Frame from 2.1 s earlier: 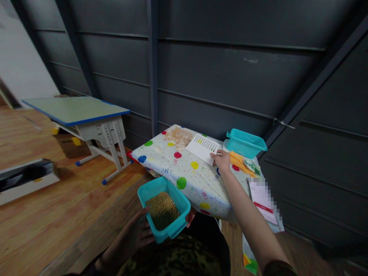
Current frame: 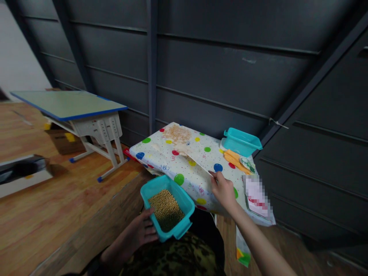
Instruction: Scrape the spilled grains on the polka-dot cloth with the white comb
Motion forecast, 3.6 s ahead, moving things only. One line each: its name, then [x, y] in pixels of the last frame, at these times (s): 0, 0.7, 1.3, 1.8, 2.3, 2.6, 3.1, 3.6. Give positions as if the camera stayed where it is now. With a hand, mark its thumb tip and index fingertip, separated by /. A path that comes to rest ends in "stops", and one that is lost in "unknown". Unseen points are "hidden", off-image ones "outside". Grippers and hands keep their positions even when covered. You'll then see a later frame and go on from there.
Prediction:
white comb: [200, 166] [191, 154] [190, 148] [189, 148] [183, 149] [189, 156] [184, 147] [193, 157]
right hand: [213, 177]/[209, 176] [205, 167]/[200, 165] [204, 156]/[199, 154] [202, 155]/[197, 152] [194, 151]/[190, 150] [199, 157]/[197, 156] [196, 151]/[192, 150] [200, 157]/[198, 156]

